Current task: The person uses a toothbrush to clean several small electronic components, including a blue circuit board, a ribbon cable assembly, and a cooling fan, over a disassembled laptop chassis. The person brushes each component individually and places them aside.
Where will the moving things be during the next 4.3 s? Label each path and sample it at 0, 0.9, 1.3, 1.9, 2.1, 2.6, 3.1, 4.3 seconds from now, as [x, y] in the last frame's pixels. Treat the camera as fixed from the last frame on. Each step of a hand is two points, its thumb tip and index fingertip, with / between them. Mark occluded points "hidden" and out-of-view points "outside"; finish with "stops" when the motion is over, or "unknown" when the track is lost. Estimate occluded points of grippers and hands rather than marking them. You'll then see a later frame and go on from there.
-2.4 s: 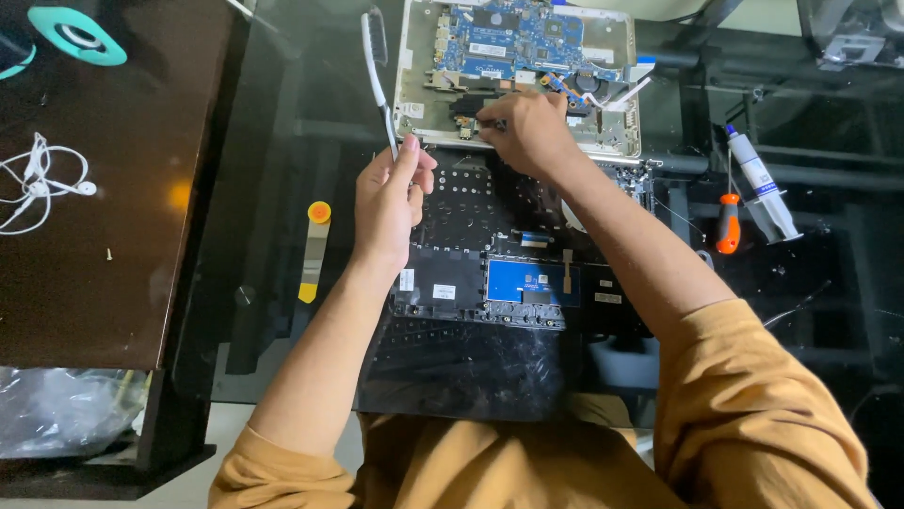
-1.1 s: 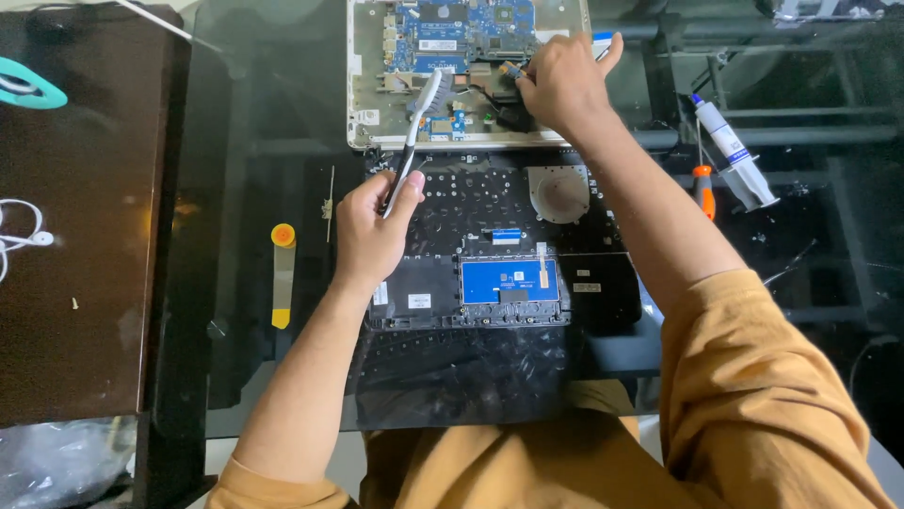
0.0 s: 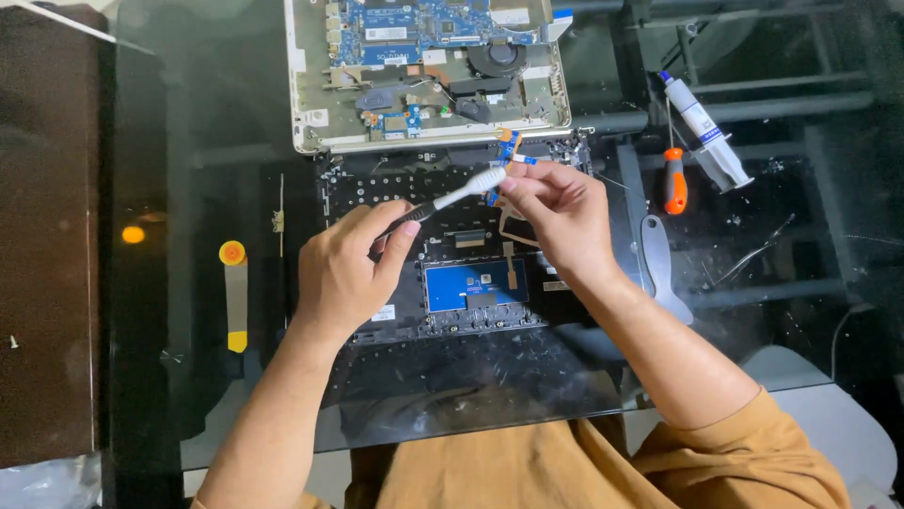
black and white toothbrush: [431, 208] [423, 216] [421, 216] [407, 191] [414, 201] [412, 214] [444, 230] [431, 226]
narrow orange board with white ribbon cable: [504, 167] [489, 203] [488, 209] [467, 232] [470, 232] [478, 218] [506, 205] [521, 185]
left hand: [411, 222]/[409, 213] [396, 223]/[399, 221] [393, 226]/[396, 221] [432, 234]/[436, 243] [451, 252]/[454, 260] [459, 248]/[461, 259] [416, 235]/[412, 240] [403, 232]/[400, 234]
right hand: [496, 183]/[502, 171] [496, 222]/[495, 203] [491, 226]/[490, 206] [495, 233]/[479, 223] [487, 237]/[471, 236] [490, 227]/[472, 214] [502, 207]/[493, 201] [522, 188]/[524, 187]

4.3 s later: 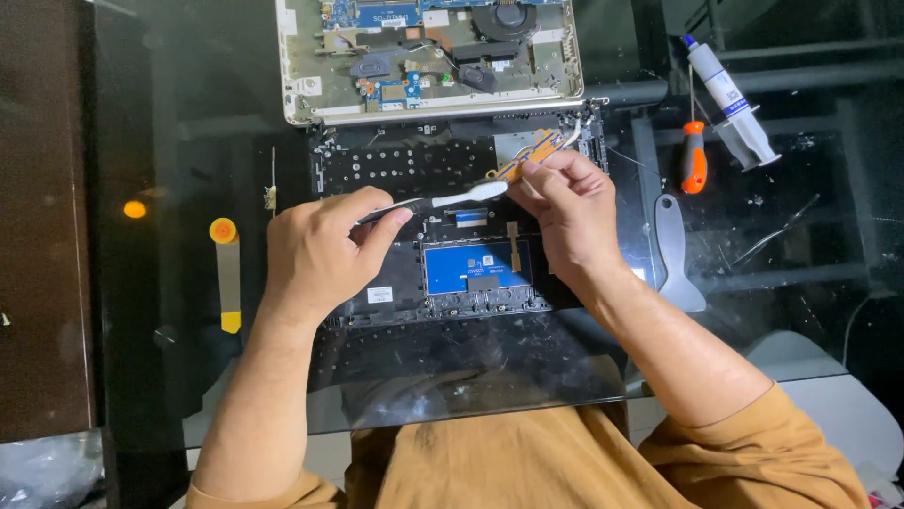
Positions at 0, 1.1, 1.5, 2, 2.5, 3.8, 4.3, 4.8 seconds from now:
narrow orange board with white ribbon cable: [525, 160] [550, 155] [560, 150] [527, 176] [512, 184] [485, 209] [493, 203] [492, 203]
left hand: [398, 210]/[395, 211] [397, 207]/[394, 209] [398, 208]/[395, 210] [412, 207]/[411, 209] [410, 206]/[406, 209] [417, 203]/[413, 202] stops
right hand: [527, 163]/[529, 162] [552, 157]/[557, 163] [563, 155]/[568, 163] [525, 182]/[529, 186] [514, 187]/[516, 186] [477, 210]/[483, 210] [489, 204]/[495, 201] [493, 201]/[495, 201]

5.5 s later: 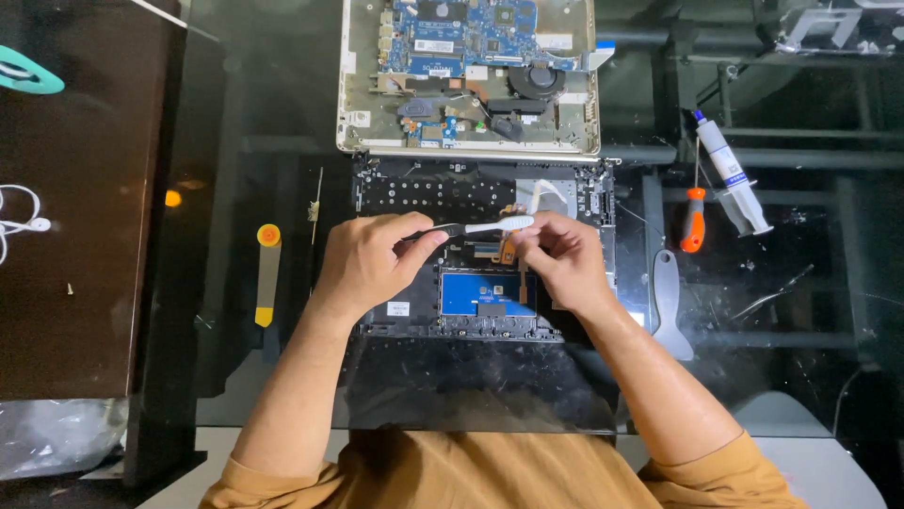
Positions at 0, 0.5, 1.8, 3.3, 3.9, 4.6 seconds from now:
black and white toothbrush: [462, 229] [447, 224] [442, 231] [442, 241] [449, 235] [459, 238]
narrow orange board with white ribbon cable: [511, 236] [515, 232] [520, 233] [529, 218] stops
left hand: [439, 233]/[437, 232] [426, 226]/[421, 226] [420, 227]/[417, 232] [420, 238]/[413, 240] [424, 233]/[419, 234] [437, 237]/[431, 239]
right hand: [511, 239]/[512, 237] [512, 233]/[512, 229] [522, 234]/[517, 218] [532, 222]/[533, 217] stops

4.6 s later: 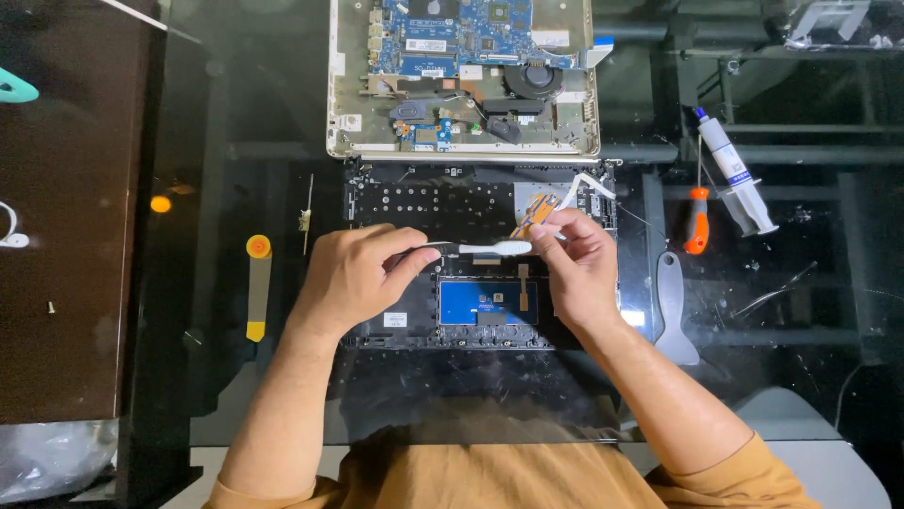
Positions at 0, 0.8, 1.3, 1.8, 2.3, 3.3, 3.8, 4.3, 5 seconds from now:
black and white toothbrush: [456, 249] [441, 223] [450, 230] [424, 201] [337, 164] [313, 162] [319, 161] [324, 162] [330, 164]
narrow orange board with white ribbon cable: [534, 219] [514, 237] [512, 242] [515, 242] [518, 207] [418, 134] stops
left hand: [433, 249]/[428, 250] [420, 231]/[415, 233] [425, 237]/[422, 236] [402, 215]/[395, 216] [320, 187]/[325, 195] [304, 190]/[302, 198] [310, 193]/[307, 197] stops
right hand: [536, 228]/[538, 223] [514, 241]/[514, 230] [510, 248]/[511, 244] [515, 247]/[515, 247] [523, 215]/[510, 204] [434, 127]/[445, 152] [421, 143]/[410, 132] [508, 81]/[556, 50] [521, 82]/[546, 50]

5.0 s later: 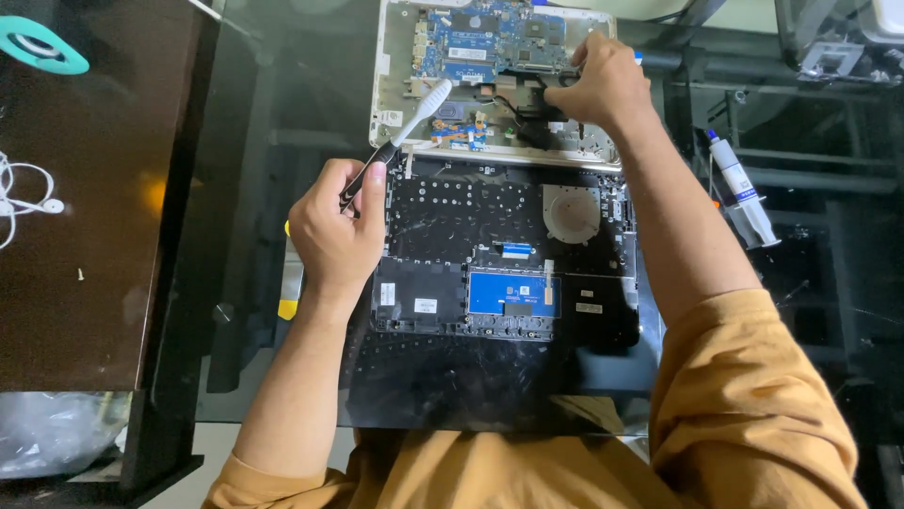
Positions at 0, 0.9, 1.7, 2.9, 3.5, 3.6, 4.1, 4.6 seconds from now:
black and white toothbrush: [394, 143] [360, 139] [505, 190] [487, 214] [490, 217] [462, 203] [494, 218] [488, 211]
black laptop cooling fan: [564, 79] [572, 78] [549, 202] [528, 222] [517, 231] [527, 224] [520, 228] [520, 225]
left hand: [380, 171]/[370, 178] [381, 177]/[384, 195] [500, 202]/[472, 209] [472, 209]/[447, 225] [475, 212]/[449, 227] [447, 200]/[421, 212] [479, 214]/[453, 225] [475, 209]/[448, 220]
right hand: [555, 92]/[579, 65] [561, 101]/[585, 61] [549, 222]/[556, 194] [535, 239]/[533, 226] [525, 244]/[523, 228] [539, 236]/[538, 222] [530, 243]/[528, 225] [525, 243]/[526, 229]

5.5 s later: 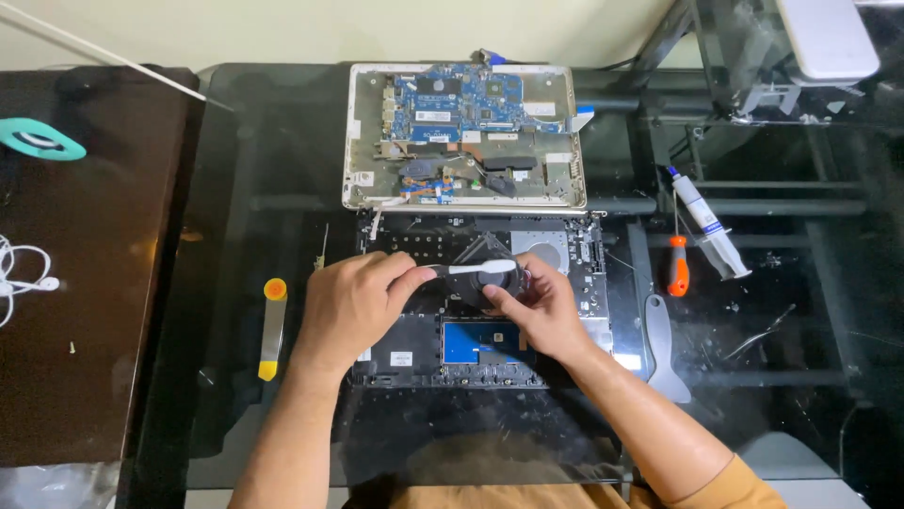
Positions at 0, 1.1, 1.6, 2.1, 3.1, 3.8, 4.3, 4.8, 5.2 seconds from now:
black and white toothbrush: [446, 270] [461, 258] [474, 268] [452, 255] [465, 259] [440, 257] [464, 266] [456, 263] [451, 257]
black laptop cooling fan: [484, 276] [529, 234] [499, 259] [515, 243] [503, 252] [512, 251] [501, 260] [537, 244] [538, 245]
left hand: [431, 271]/[407, 281] [439, 270]/[427, 277] [452, 274]/[439, 279] [435, 265]/[420, 270] [443, 268]/[434, 275] [416, 261]/[405, 271] [443, 268]/[432, 280] [435, 271]/[423, 280] [431, 269]/[417, 275]
right hand: [488, 290]/[494, 281] [544, 252]/[542, 246] [507, 268]/[507, 261] [517, 258]/[519, 242] [513, 261]/[517, 256] [518, 260]/[528, 258] [505, 271]/[516, 265] [528, 256]/[545, 233] [531, 252]/[550, 246]

